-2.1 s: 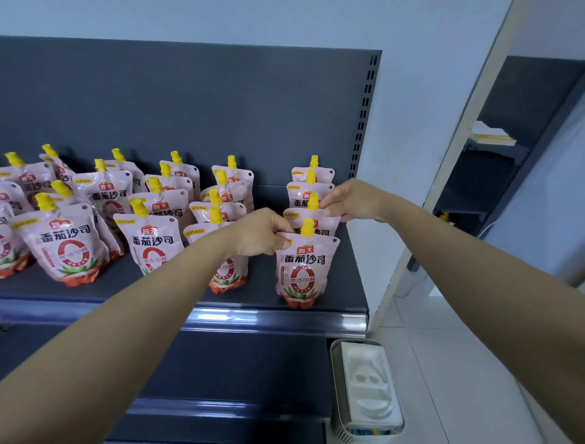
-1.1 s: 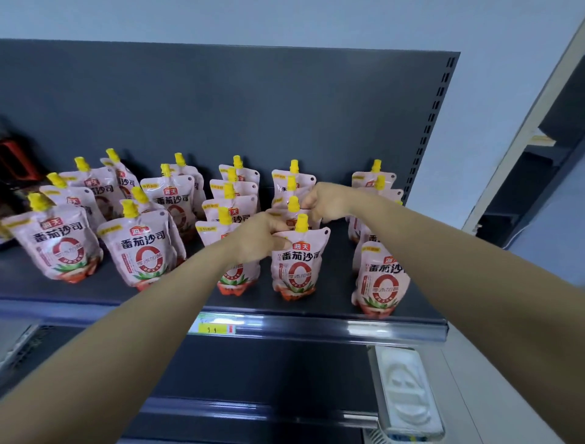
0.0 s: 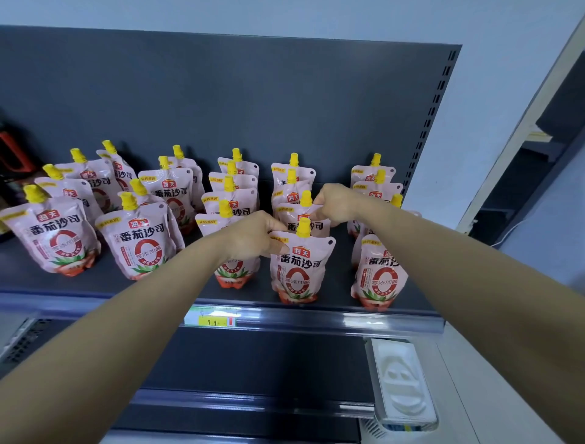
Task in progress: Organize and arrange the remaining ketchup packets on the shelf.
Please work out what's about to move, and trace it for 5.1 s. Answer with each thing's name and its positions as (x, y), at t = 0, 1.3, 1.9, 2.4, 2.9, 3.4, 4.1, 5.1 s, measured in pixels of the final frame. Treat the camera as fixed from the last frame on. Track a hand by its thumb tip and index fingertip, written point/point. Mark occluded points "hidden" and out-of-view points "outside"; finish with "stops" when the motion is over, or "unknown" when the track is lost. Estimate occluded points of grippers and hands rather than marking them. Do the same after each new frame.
pink ketchup pouch with yellow cap: (291, 194) (291, 198) (307, 197) (307, 198) (306, 197) (308, 196) (300, 195) (300, 195)
pink ketchup pouch with yellow cap: (293, 175) (298, 174) (312, 176) (312, 176) (311, 174) stops
left hand: (290, 250)/(299, 248) (282, 193)/(280, 189) (296, 192)/(296, 189) (298, 197)/(293, 196) (299, 197)/(292, 195) (297, 189)/(293, 188) (302, 238)/(308, 231) (286, 233)/(299, 228)
right hand: (311, 217)/(319, 223) (309, 171)/(312, 165) (316, 174)/(323, 167) (320, 170)/(319, 168) (317, 173)/(324, 174) (335, 156)/(334, 157) (322, 201)/(312, 197) (321, 201)/(312, 199)

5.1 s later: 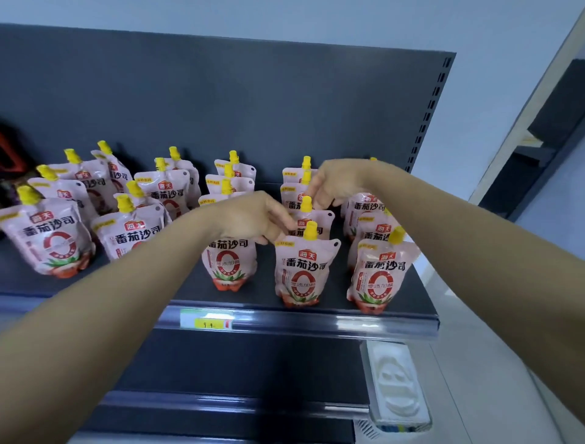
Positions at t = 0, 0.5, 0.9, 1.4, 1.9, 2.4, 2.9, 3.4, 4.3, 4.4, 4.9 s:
pink ketchup pouch with yellow cap: (229, 256) (229, 256) (227, 251) (223, 263) (223, 265) (222, 263) stops
pink ketchup pouch with yellow cap: (226, 199) (226, 199) (222, 206) (228, 212) (234, 216) (234, 215) (237, 216) (237, 226) stops
pink ketchup pouch with yellow cap: (229, 185) (229, 185) (229, 185) (229, 185) (229, 185) (229, 185) (229, 185) (229, 185) (238, 194) (242, 194) (243, 195)
left hand: (284, 236)/(297, 231) (211, 213)/(207, 195) (211, 230)/(214, 232) (204, 239)/(218, 235) (203, 241)/(215, 237) (201, 240)/(214, 237) (205, 239)/(218, 236) (194, 167)/(200, 161) (224, 188)/(218, 187) (227, 188)/(222, 188) (229, 188)/(222, 187)
right hand: (319, 205)/(309, 202) (253, 186)/(250, 178) (239, 199)/(244, 203) (241, 198)/(244, 197) (238, 206)/(247, 206) (245, 200)/(242, 198) (241, 204)/(242, 200) (252, 159)/(255, 158) (248, 175)/(253, 165) (250, 174)/(255, 164) (256, 171)/(261, 169)

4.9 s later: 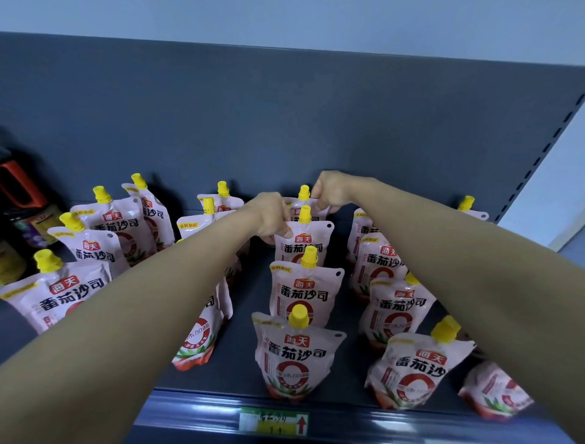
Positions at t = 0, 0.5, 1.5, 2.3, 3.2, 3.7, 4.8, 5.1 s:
pink ketchup pouch with yellow cap: (303, 241) (304, 243) (292, 248) stops
pink ketchup pouch with yellow cap: (199, 330) (199, 330) (199, 330) (190, 317) (191, 335) (189, 337) (173, 346) (171, 347)
left hand: (291, 236)/(283, 236) (289, 236)/(286, 233) (217, 204)/(222, 198) (165, 307)/(150, 318) (151, 326)/(165, 320) (153, 325)/(168, 320) (140, 315)/(159, 319) (144, 224)/(157, 222)
right hand: (319, 211)/(322, 207) (336, 187)/(332, 186) (277, 184)/(269, 187) (211, 260)/(211, 257) (191, 266)/(205, 268) (203, 263)/(214, 255) (198, 265)/(208, 261) (226, 211)/(230, 210)

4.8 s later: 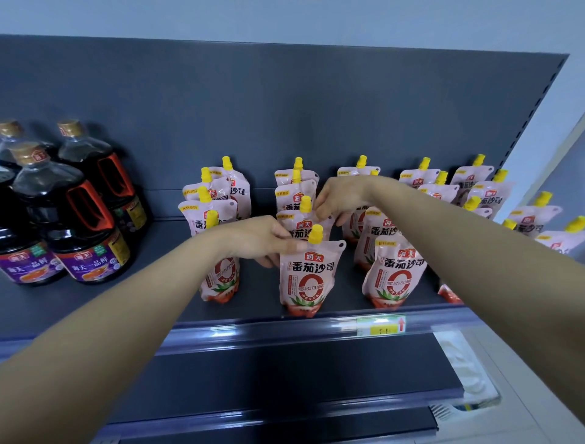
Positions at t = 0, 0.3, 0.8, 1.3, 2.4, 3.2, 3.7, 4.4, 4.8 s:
pink ketchup pouch with yellow cap: (295, 195) (295, 195) (299, 197) (304, 205) (305, 204) (298, 202) stops
pink ketchup pouch with yellow cap: (219, 268) (219, 268) (219, 268) (219, 268) (219, 268) (219, 268) (217, 259) (219, 282) (218, 280)
pink ketchup pouch with yellow cap: (207, 213) (207, 213) (207, 213) (207, 213) (207, 213) (207, 213) (207, 213) (206, 218) (214, 225)
left hand: (305, 246)/(302, 255) (282, 185)/(285, 185) (289, 191)/(290, 192) (294, 194)/(301, 194) (291, 205)/(293, 203) (265, 166)/(273, 161) (219, 230)/(216, 224) (205, 261)/(219, 256) (204, 260)/(216, 256)
right hand: (315, 217)/(313, 216) (325, 175)/(321, 176) (313, 169)/(314, 172) (309, 174)/(314, 176) (320, 170)/(312, 170) (298, 146)/(293, 149) (235, 196)/(235, 194) (218, 214)/(228, 204) (223, 219)/(236, 203)

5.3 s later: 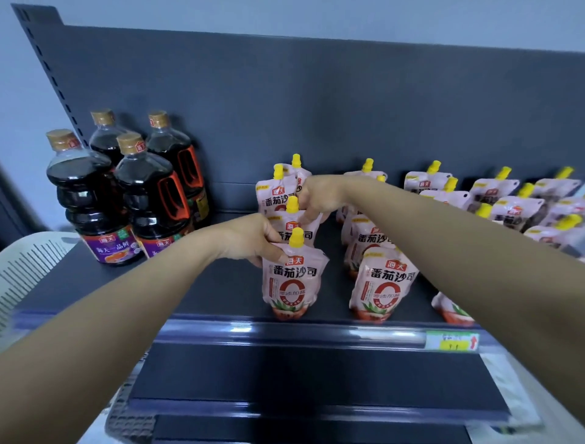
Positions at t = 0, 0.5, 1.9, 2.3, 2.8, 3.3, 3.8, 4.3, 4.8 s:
pink ketchup pouch with yellow cap: (277, 194) (277, 194) (297, 204) (296, 202) (292, 196) stops
left hand: (285, 259)/(290, 258) (269, 195)/(271, 198) (286, 198)/(292, 199) (282, 195)/(288, 200) (277, 174)/(276, 178) (269, 213)/(277, 217) (268, 195)/(263, 200) (279, 256)/(287, 257) (277, 253)/(291, 253)
right hand: (304, 220)/(315, 218) (318, 172)/(314, 172) (315, 173)/(318, 174) (320, 158)/(316, 155) (317, 181)/(305, 183) (299, 212)/(301, 213) (304, 215)/(304, 215) (321, 197)/(306, 200) (323, 197)/(314, 197)

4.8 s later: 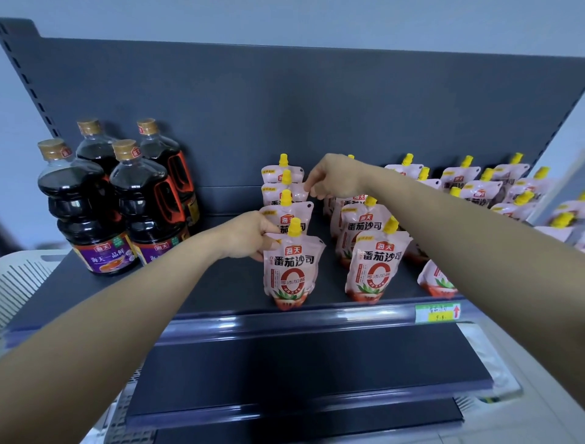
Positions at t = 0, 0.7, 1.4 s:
left hand: (277, 245)/(289, 245) (284, 217)/(291, 212) (301, 238)/(302, 228)
right hand: (315, 190)/(306, 191) (372, 192)/(365, 193) (384, 232)/(375, 230)

